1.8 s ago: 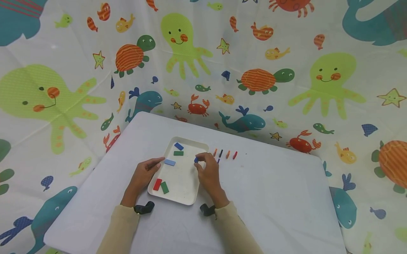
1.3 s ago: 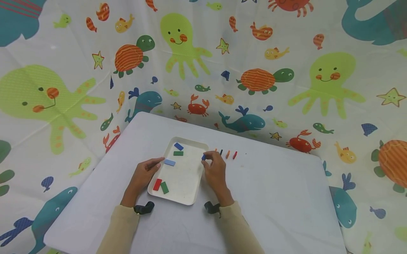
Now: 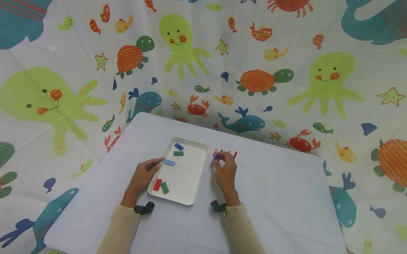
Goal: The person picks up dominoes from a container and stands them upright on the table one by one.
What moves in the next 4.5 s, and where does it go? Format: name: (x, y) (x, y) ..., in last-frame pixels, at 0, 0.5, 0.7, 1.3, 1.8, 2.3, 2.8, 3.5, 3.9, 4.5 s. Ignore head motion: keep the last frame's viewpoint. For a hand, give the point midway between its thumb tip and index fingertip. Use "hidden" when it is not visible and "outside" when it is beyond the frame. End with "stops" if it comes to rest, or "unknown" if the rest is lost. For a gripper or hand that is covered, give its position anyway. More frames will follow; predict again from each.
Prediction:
dark blue domino: (217, 157) (221, 157) (222, 158) (224, 159) (227, 159) (230, 159) (232, 161) (228, 164) stops
right hand: (213, 157) (217, 157) (218, 157) (221, 158) (223, 158) (227, 159) (228, 161) (224, 164) stops

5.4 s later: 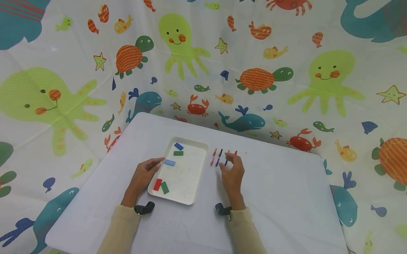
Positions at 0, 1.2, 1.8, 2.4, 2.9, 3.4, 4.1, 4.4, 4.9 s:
right hand: (220, 158) (199, 165) (195, 166) (185, 169) (176, 173) (169, 176) (161, 179) (159, 180) (156, 183)

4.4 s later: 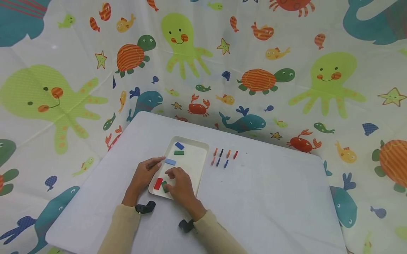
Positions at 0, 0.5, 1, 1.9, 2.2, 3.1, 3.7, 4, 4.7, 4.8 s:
green domino: (165, 186) (165, 184) (166, 184) (169, 183) (169, 181) (176, 171) (183, 167) (187, 164) (196, 160) (197, 160)
right hand: (160, 179) (157, 182) (159, 183) (162, 183) (164, 180) (171, 171) (178, 167) (182, 165) (191, 161) (193, 160)

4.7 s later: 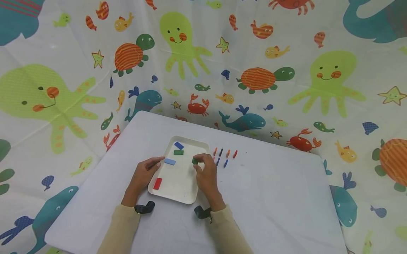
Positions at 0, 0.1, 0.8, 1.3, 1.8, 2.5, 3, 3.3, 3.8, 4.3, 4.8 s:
green domino: (195, 161) (197, 161) (206, 158) (214, 157) (221, 156) (228, 156) (232, 157) (234, 157) (235, 159) (235, 162) (234, 163)
right hand: (190, 161) (192, 161) (202, 158) (210, 157) (217, 156) (225, 156) (229, 156) (231, 157) (232, 159) (232, 162) (232, 163)

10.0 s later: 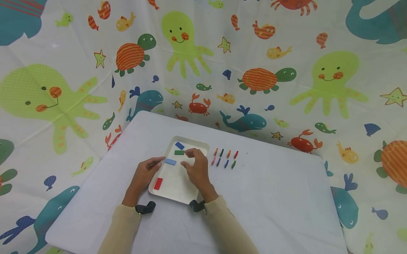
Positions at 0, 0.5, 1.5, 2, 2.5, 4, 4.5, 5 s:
right hand: (180, 157) (176, 157) (168, 158) (167, 159) (166, 160) (165, 161) (167, 159) (169, 157)

